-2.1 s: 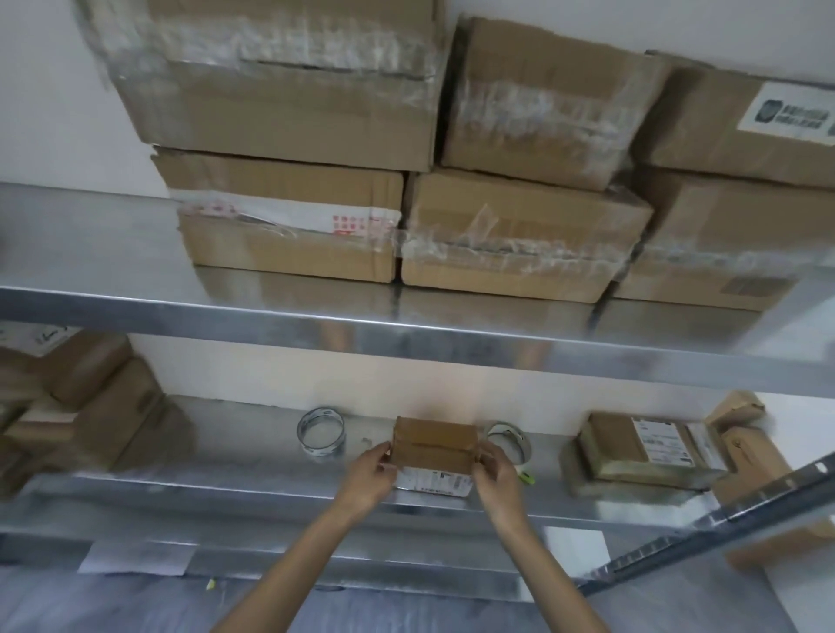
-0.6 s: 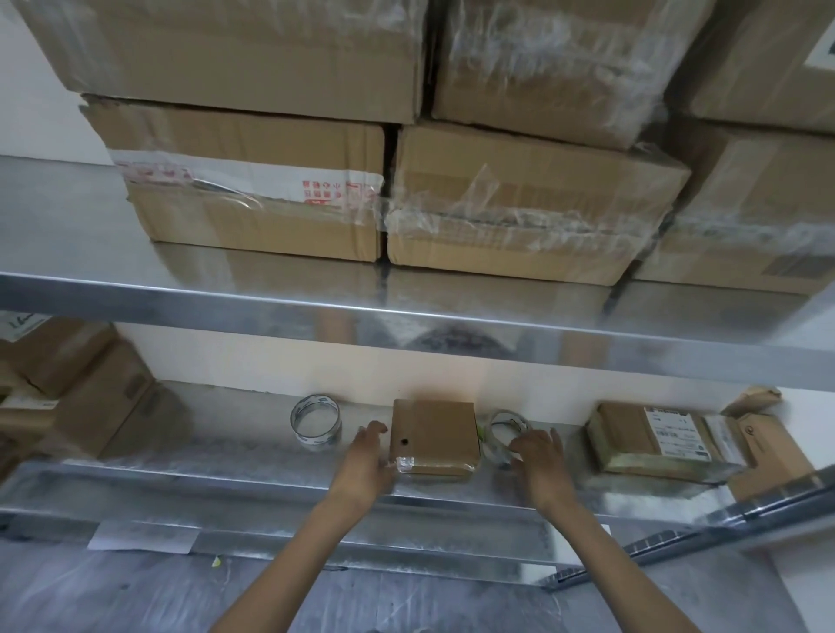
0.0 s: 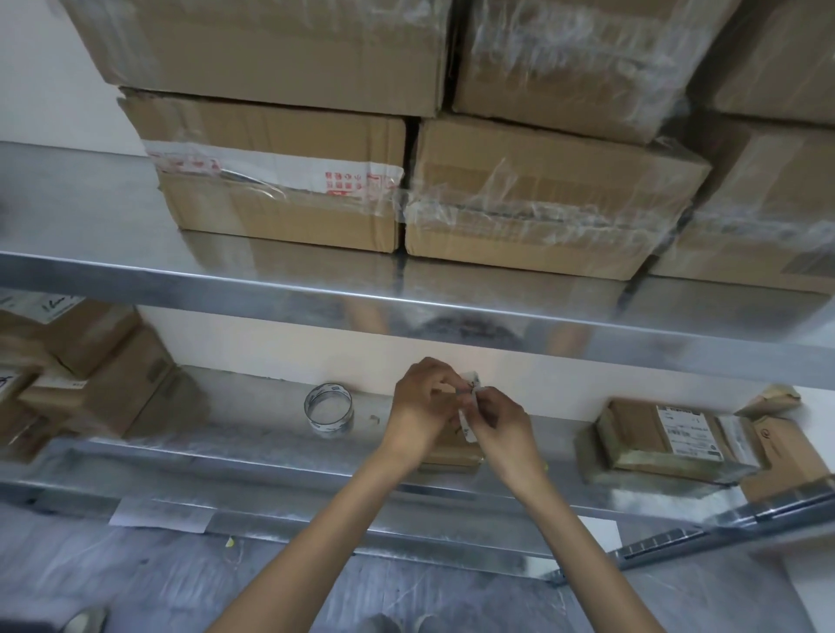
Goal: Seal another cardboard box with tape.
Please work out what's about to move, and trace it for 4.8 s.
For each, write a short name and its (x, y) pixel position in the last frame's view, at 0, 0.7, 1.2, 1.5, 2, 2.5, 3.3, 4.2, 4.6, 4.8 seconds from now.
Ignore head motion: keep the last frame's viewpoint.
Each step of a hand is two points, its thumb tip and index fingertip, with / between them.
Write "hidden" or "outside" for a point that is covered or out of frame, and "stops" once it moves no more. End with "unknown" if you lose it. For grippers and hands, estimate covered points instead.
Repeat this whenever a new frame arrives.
small cardboard box: (451, 446) (451, 446) (451, 446) (451, 446) (451, 446) (451, 446) (455, 434) (450, 432) (445, 423) (443, 423)
clear tape roll with printed core: (468, 405) (434, 410) (418, 466) (406, 500) (404, 495) (412, 495) (420, 504) (419, 499) (414, 487) (416, 501)
left hand: (464, 395)/(466, 393) (437, 364)/(440, 370) (420, 375)/(428, 377) (415, 368)/(424, 369) (415, 374)/(421, 376) (418, 391)/(416, 388) (435, 460)/(431, 405) (431, 442)/(416, 412) (416, 406)/(423, 396) (414, 402)/(424, 396)
right hand: (464, 397)/(462, 412) (432, 408)/(426, 439) (421, 439)/(406, 471) (419, 457)/(401, 516) (414, 452)/(394, 505) (416, 449)/(403, 504) (426, 455)/(416, 502) (423, 457)/(400, 496) (421, 458)/(403, 501) (421, 468)/(405, 512)

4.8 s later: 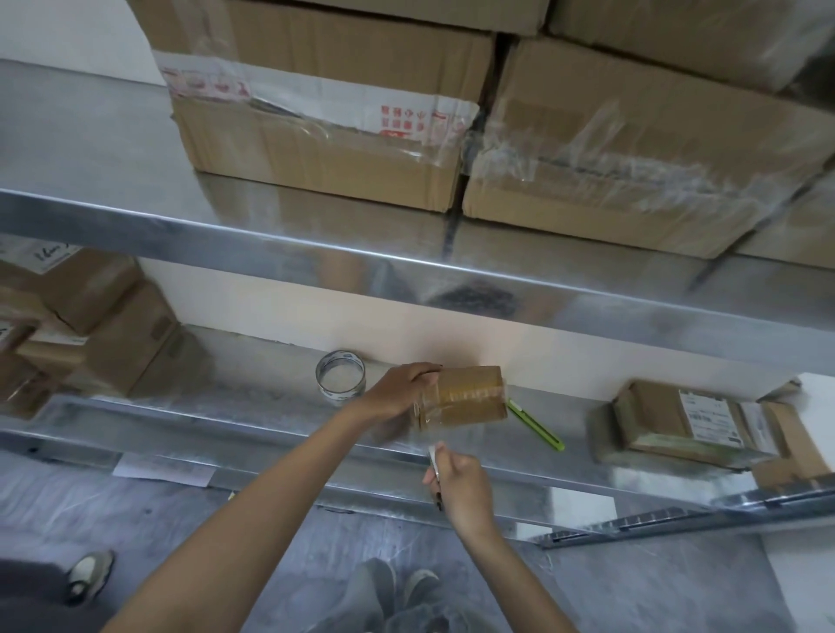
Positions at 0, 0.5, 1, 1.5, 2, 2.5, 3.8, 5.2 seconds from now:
small cardboard box: (462, 397) (460, 391) (463, 394) (459, 416) (453, 410) (450, 406) (453, 409) (452, 391)
clear tape roll with printed core: (437, 476) (436, 460) (439, 464) (447, 449) (447, 483) (436, 479) (440, 477) (442, 475)
left hand: (433, 374)/(442, 368) (432, 371)/(426, 369) (451, 418)/(436, 351) (446, 390)/(437, 388) (433, 377)/(439, 395) (423, 377)/(419, 378) (425, 378)/(436, 382) (429, 429)/(415, 435)
right hand: (440, 442)/(424, 485) (437, 427)/(423, 462) (436, 425)/(421, 459) (452, 435)/(432, 459) (446, 451)/(432, 493) (436, 444)/(425, 476) (441, 440)/(431, 488) (439, 460)/(433, 487)

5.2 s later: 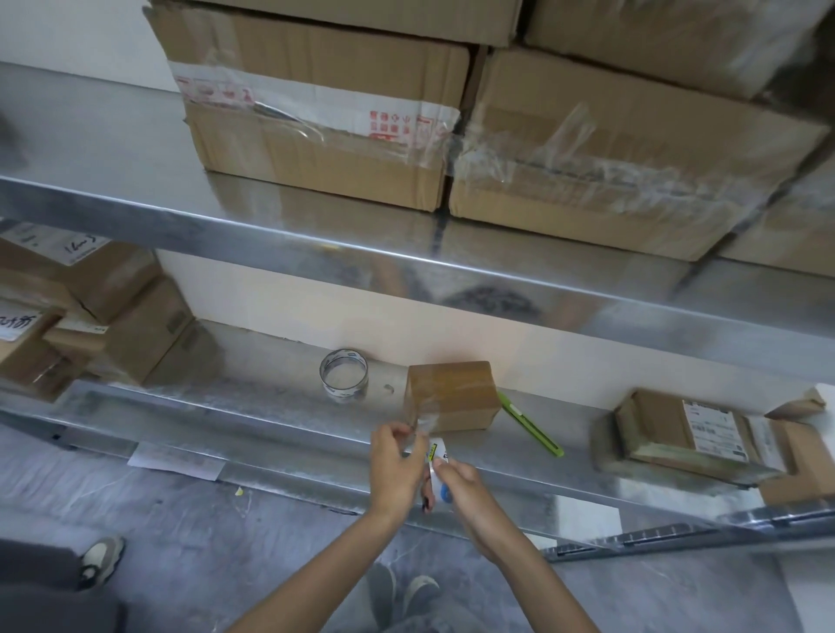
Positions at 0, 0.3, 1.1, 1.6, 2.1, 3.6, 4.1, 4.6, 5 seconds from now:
clear tape roll with printed core: (436, 472) (439, 473) (432, 453) (423, 463) (419, 470) (414, 452) (386, 455) (396, 450) (422, 447)
green utility knife: (531, 426) (531, 426) (509, 409) (520, 381) (460, 374) (428, 387) (425, 391) (464, 366) (511, 394)
left hand: (425, 427)/(412, 434) (442, 437)/(443, 437) (432, 414)/(434, 418) (428, 421)/(432, 429) (428, 425)/(430, 430) (426, 412)/(426, 417) (407, 418)/(411, 420) (418, 411)/(426, 412) (447, 409)/(451, 412)
right hand: (434, 459)/(426, 484) (434, 459)/(421, 475) (516, 416)/(528, 419) (516, 357)/(500, 373) (453, 371)/(457, 377) (426, 386)/(427, 361) (415, 395)/(429, 359) (466, 374)/(450, 364) (526, 414)/(517, 400)

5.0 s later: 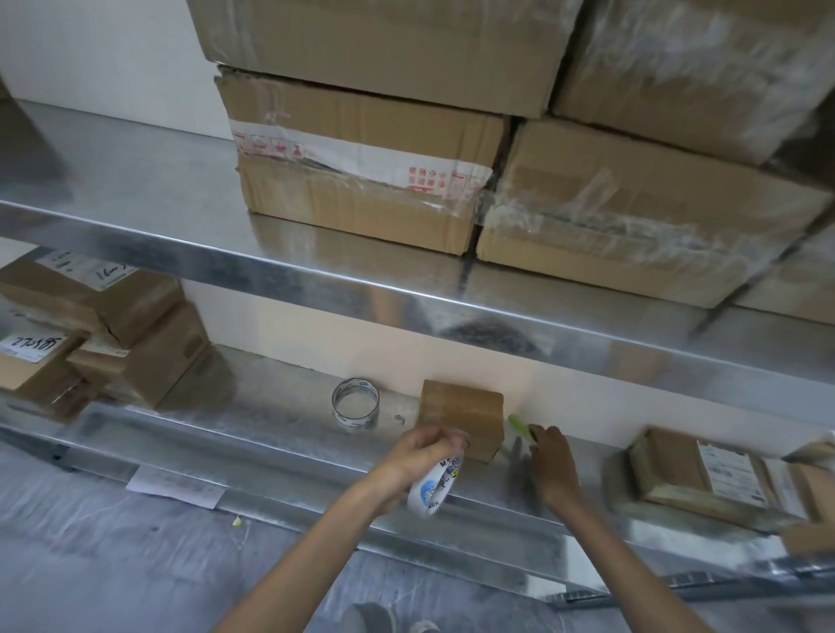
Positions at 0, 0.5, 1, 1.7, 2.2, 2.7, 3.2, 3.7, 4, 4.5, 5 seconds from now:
clear tape roll with printed core: (436, 482) (445, 474) (467, 443) (466, 407) (449, 399) (453, 388) (469, 410) (475, 407) (501, 389) (531, 447) (526, 446)
left hand: (461, 443)/(465, 446) (469, 430)/(470, 431) (488, 431)/(486, 403) (483, 410)/(477, 393) (479, 407)/(474, 405) (463, 391)/(473, 418) (459, 388)/(491, 395) (470, 394)/(493, 411) (466, 382)/(493, 397) (422, 389)/(430, 382) (436, 439)/(441, 391)
right hand: (538, 450)/(528, 435) (484, 410)/(479, 404) (473, 400)/(475, 399) (494, 405)/(485, 400) (484, 407)/(479, 406) (481, 397)/(484, 399) (478, 406)/(478, 396) (485, 397)/(474, 403) (516, 388)/(505, 390) (540, 448)/(538, 443) (530, 462)/(535, 447)

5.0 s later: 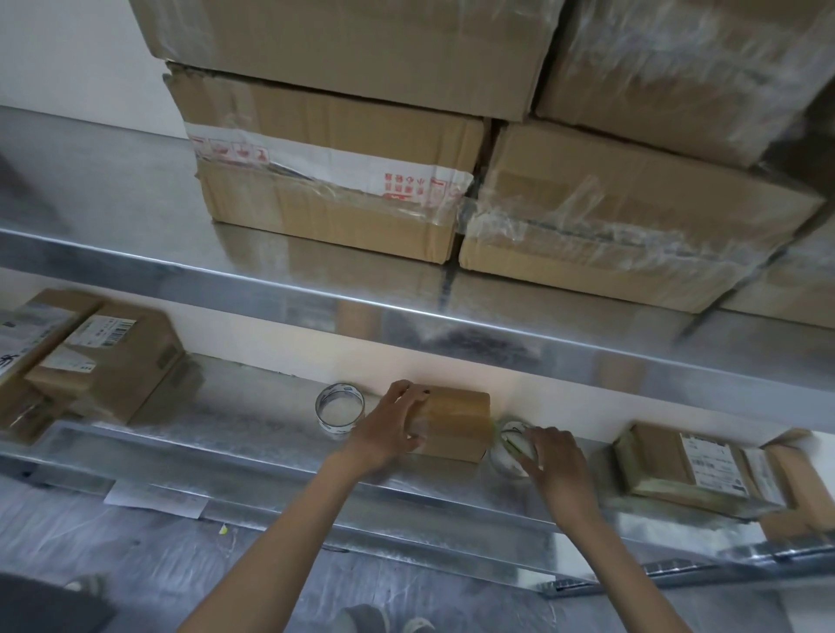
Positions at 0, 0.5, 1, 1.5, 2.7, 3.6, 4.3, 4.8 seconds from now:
small cardboard box: (449, 422) (445, 416) (437, 430) (441, 445) (450, 458) (438, 441) (426, 444) (451, 417)
left hand: (424, 444)/(427, 394) (417, 436)/(416, 393) (427, 457)/(408, 388) (414, 474)/(410, 422) (433, 486)/(415, 439) (429, 479)/(390, 395) (419, 459)/(382, 415) (391, 368)/(408, 393)
right hand: (519, 462)/(524, 447) (434, 466)/(424, 440) (414, 487)/(423, 419) (426, 527)/(418, 459) (438, 529)/(423, 445) (440, 487)/(426, 429) (459, 418)/(471, 403) (510, 437)/(511, 416)

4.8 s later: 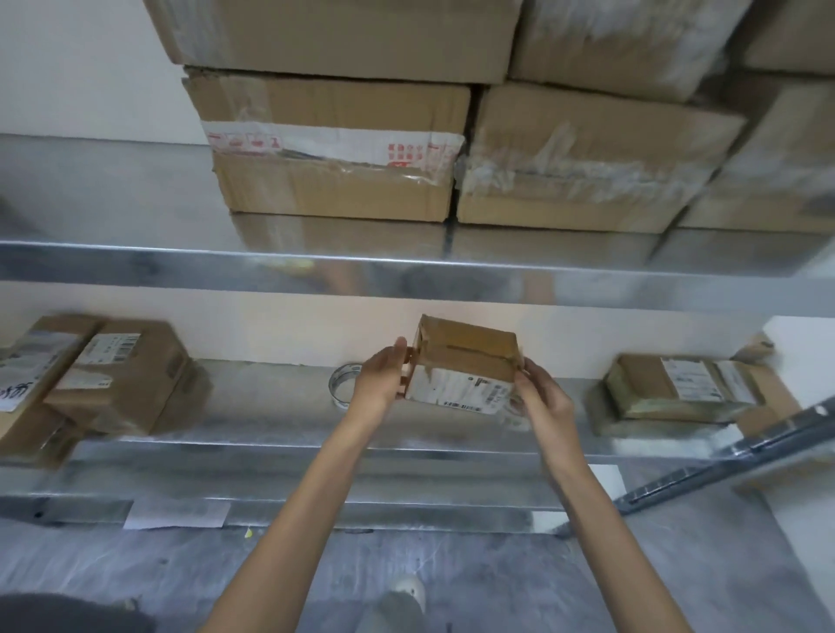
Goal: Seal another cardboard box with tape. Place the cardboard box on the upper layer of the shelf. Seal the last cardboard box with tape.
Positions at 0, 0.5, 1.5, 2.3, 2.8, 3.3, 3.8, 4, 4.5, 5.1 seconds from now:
small cardboard box: (463, 365) (640, 407) outside outside outside outside outside hidden hidden hidden
flat cardboard box with white label: (681, 388) (681, 388) (681, 388) (681, 388) (668, 388) (663, 364) (476, 378) (438, 395) (420, 402) (444, 404)
left hand: (399, 334)/(419, 355) (562, 406)/(584, 414) outside outside (654, 397)/(626, 378) (628, 384)/(626, 363) (416, 390)/(421, 383) (381, 402)/(379, 394) (355, 410)/(356, 403) (388, 411)/(381, 393)
right hand: (516, 377)/(514, 360) (753, 453)/(756, 403) outside outside (746, 385)/(752, 366) (757, 372)/(760, 365) (546, 379)/(542, 372) (507, 411)/(501, 390) (494, 419)/(487, 397) (512, 402)/(518, 405)

